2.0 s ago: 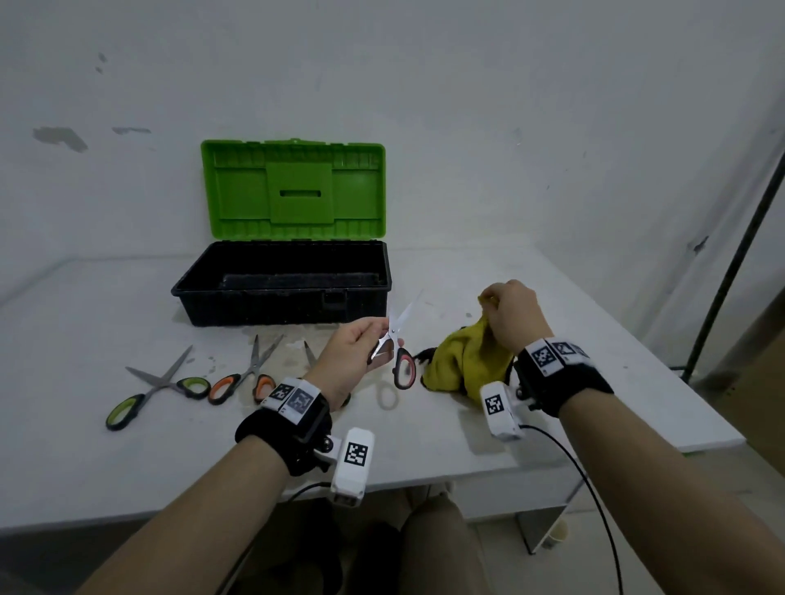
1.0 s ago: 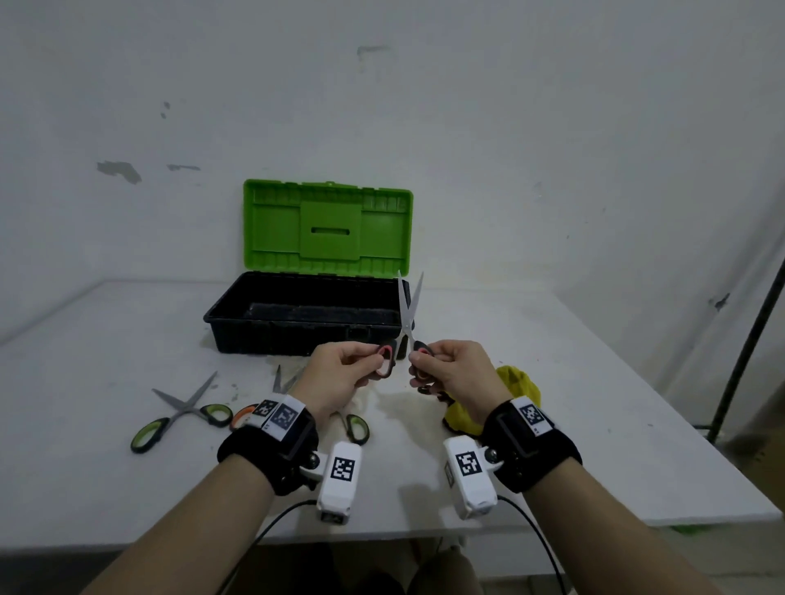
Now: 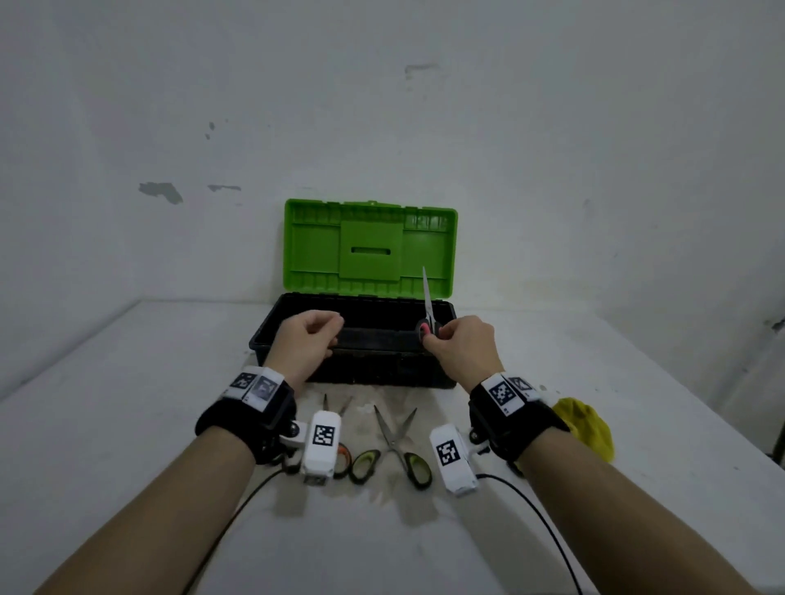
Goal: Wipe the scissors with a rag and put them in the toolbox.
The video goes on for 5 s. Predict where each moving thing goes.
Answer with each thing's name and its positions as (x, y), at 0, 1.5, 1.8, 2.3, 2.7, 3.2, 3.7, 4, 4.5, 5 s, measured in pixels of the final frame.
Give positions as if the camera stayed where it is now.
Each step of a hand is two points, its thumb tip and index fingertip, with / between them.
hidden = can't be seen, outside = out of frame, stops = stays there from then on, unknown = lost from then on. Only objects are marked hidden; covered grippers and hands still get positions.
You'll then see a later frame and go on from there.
green-handled scissors: (392, 448) (392, 448) (392, 448) (392, 448) (397, 439) (434, 433) (447, 430) (447, 429) (452, 430) (456, 445)
yellow and black rag: (581, 432) (581, 432) (581, 432) (565, 469) (566, 459) (538, 491) (518, 489) (519, 481) (503, 486) (506, 471)
left hand: (339, 317)/(342, 318) (280, 339)/(271, 329) (364, 396)/(364, 401) (384, 461)/(383, 459) (386, 434)/(384, 448) (425, 433)/(425, 447) (447, 427)/(441, 445) (442, 430)/(442, 448) (458, 432)/(447, 450) (461, 442)/(442, 461)
right hand: (423, 328)/(441, 356) (430, 341)/(436, 347) (513, 387)/(512, 382) (542, 433)/(564, 443) (556, 400)/(553, 408) (523, 433)/(511, 415) (492, 426)/(481, 401) (494, 418)/(486, 411) (463, 442)/(464, 424) (495, 406)/(484, 404)

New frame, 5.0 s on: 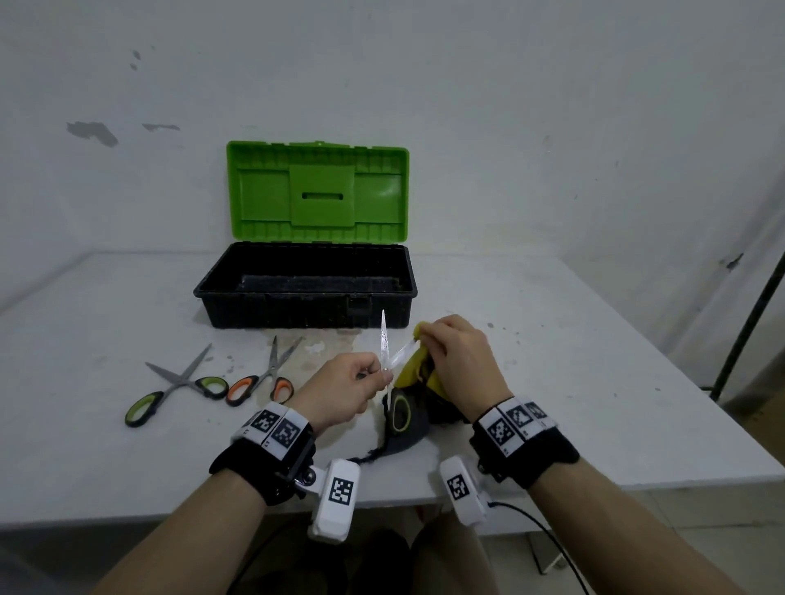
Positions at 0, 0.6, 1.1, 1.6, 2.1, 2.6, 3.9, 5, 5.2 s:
green-handled scissors: (388, 373) (384, 368) (382, 369) (385, 370) (380, 363) (389, 357) (377, 353) stops
yellow and black rag: (423, 390) (425, 382) (424, 390) (423, 396) (420, 398) (418, 398) (417, 384) (402, 398) (417, 386)
left hand: (392, 370)/(374, 388) (388, 365)/(370, 383) (387, 366)/(370, 384) (388, 369)/(372, 388) (372, 367)/(372, 371) (385, 357)/(375, 349) (376, 356)/(377, 351) (377, 350)/(381, 347) (376, 358)/(380, 353)
right hand: (426, 337)/(417, 335) (427, 332)/(420, 330) (420, 338)/(413, 337) (413, 343)/(405, 348) (415, 347)/(409, 345) (414, 352)/(407, 350) (420, 332)/(414, 331) (395, 353)/(388, 352) (420, 328)/(414, 329)

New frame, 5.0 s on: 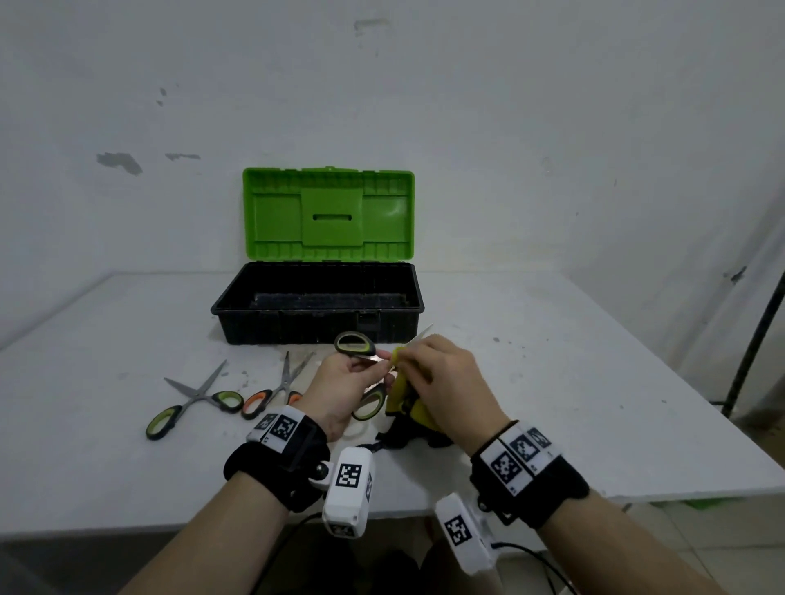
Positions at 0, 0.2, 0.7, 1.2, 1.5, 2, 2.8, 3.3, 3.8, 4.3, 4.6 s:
yellow and black rag: (413, 405) (426, 395) (434, 394) (430, 395) (419, 397) (419, 398) (406, 411) (410, 411) (399, 424) (396, 433) (413, 454)
left hand: (387, 364)/(391, 360) (386, 371)/(390, 366) (383, 370)/(387, 367) (380, 368)/(384, 364) (384, 370)/(388, 365) (381, 370)/(385, 365) (383, 366)/(388, 363) (376, 361)/(386, 360) (373, 354)/(383, 350) stops
right hand: (404, 366)/(398, 365) (428, 342)/(422, 343) (437, 336)/(431, 334) (431, 339)/(424, 338) (415, 348)/(409, 349) (420, 345)/(413, 345) (395, 363)/(390, 368) (399, 357)/(393, 363) (381, 367)/(379, 378) (380, 384)/(375, 391) (370, 408)/(367, 416)

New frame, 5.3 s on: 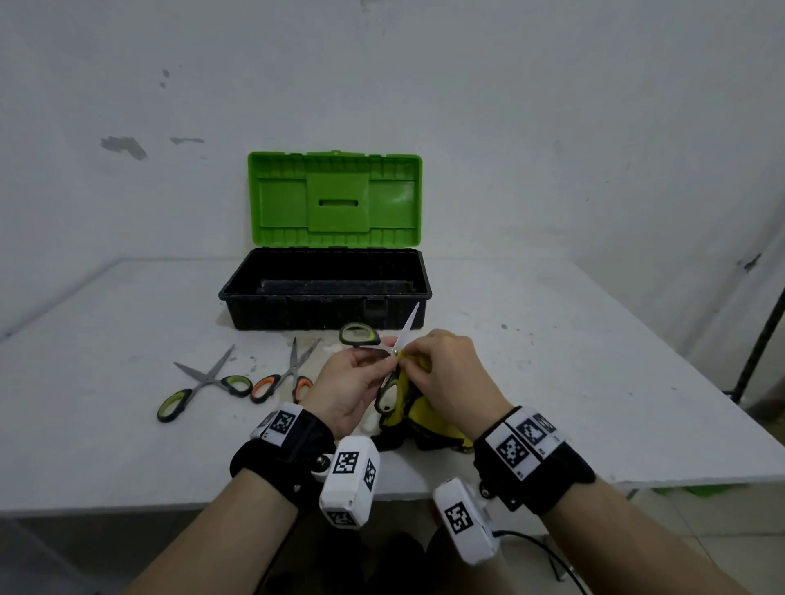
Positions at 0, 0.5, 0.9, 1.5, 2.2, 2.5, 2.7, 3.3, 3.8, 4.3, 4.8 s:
green-handled scissors: (395, 352) (390, 356) (394, 358) (392, 353) (388, 341) (384, 336) (381, 350) (385, 355) (400, 367) (396, 368) (391, 357)
yellow and black rag: (423, 411) (418, 410) (423, 412) (421, 404) (428, 402) (434, 401) (436, 403) (442, 402) (450, 387) stops
left hand: (392, 359)/(399, 342) (398, 375)/(406, 366) (397, 376)/(407, 365) (389, 357)/(393, 347) (384, 340)/(395, 347) (374, 341)/(387, 349) (379, 354)/(372, 336) (384, 358)/(382, 351) (399, 367)/(396, 363) (395, 366)/(395, 363) (390, 360)/(393, 359)
right hand: (405, 357)/(397, 361) (398, 351)/(391, 353) (398, 360)/(395, 362) (410, 348)/(403, 357) (417, 348)/(408, 353) (427, 344)/(419, 347) (429, 344)/(421, 346) (427, 352)/(418, 344) (449, 326)/(440, 322) (446, 332)/(438, 329) (448, 335)/(438, 333)

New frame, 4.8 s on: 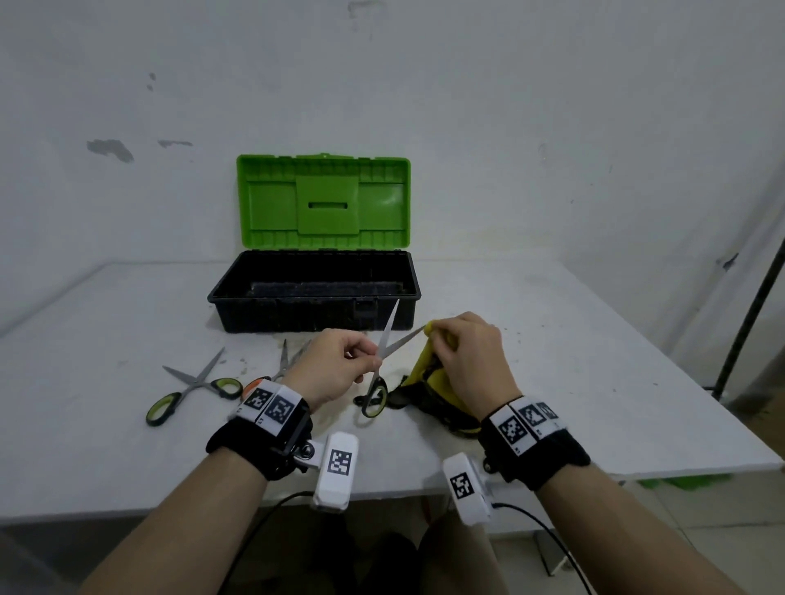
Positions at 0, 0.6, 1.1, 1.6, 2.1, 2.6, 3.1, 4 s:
green-handled scissors: (380, 357) (378, 368) (379, 378) (379, 380) (380, 379) (380, 388) (385, 382) (383, 371)
yellow and black rag: (435, 384) (440, 387) (414, 407) (410, 406) (410, 408) (431, 389) (426, 409) (419, 427)
left hand: (380, 360)/(382, 359) (378, 365)/(377, 361) (379, 380)/(378, 376) (378, 381)/(375, 378) (377, 379)/(375, 374) (378, 380)/(376, 379) (380, 367)/(385, 378) (375, 356)/(380, 365)
right hand: (436, 334)/(426, 333) (435, 335)/(428, 332) (391, 372)/(380, 377) (390, 370)/(382, 377) (390, 367)/(383, 376) (415, 333)/(408, 334) (387, 366)/(382, 368) (381, 385)/(377, 389)

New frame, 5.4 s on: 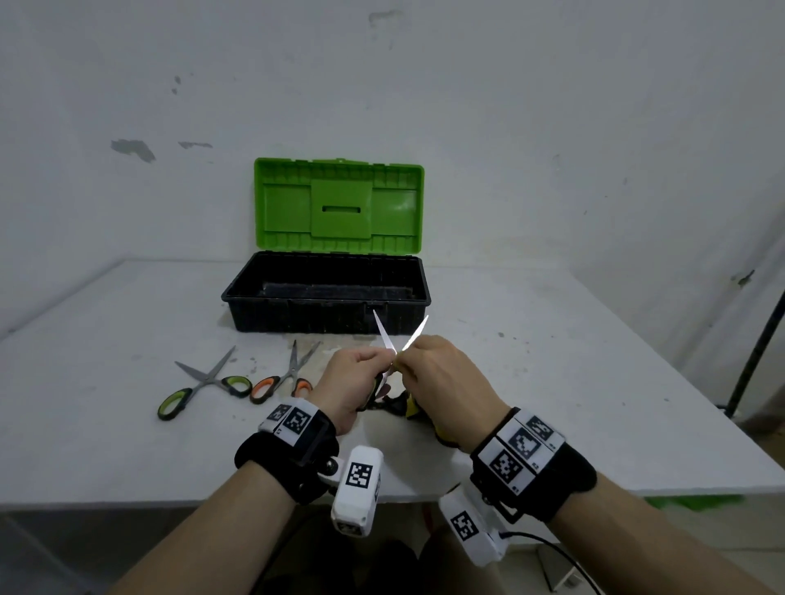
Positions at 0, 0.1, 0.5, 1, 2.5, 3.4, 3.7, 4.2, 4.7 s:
green-handled scissors: (397, 357) (399, 356) (397, 360) (399, 361) (403, 338) (366, 314) (366, 271) (353, 276) hidden
yellow and black rag: (420, 410) (405, 405) (420, 412) (441, 422) (507, 373) stops
left hand: (394, 353)/(405, 364) (398, 352)/(409, 361) (394, 352)/(403, 365) (394, 353)/(405, 365) (393, 331)/(406, 341) (350, 332)/(353, 331) (354, 284)/(356, 284) (238, 274)/(234, 269) (232, 291)/(236, 285)
right hand: (410, 370)/(400, 374) (408, 391)/(396, 383) (397, 407)/(384, 400) (411, 377)/(403, 379) (422, 360)/(430, 382) (368, 326)/(387, 327) (359, 291)/(383, 309) (348, 282)/(370, 282) (337, 310)/(354, 306)

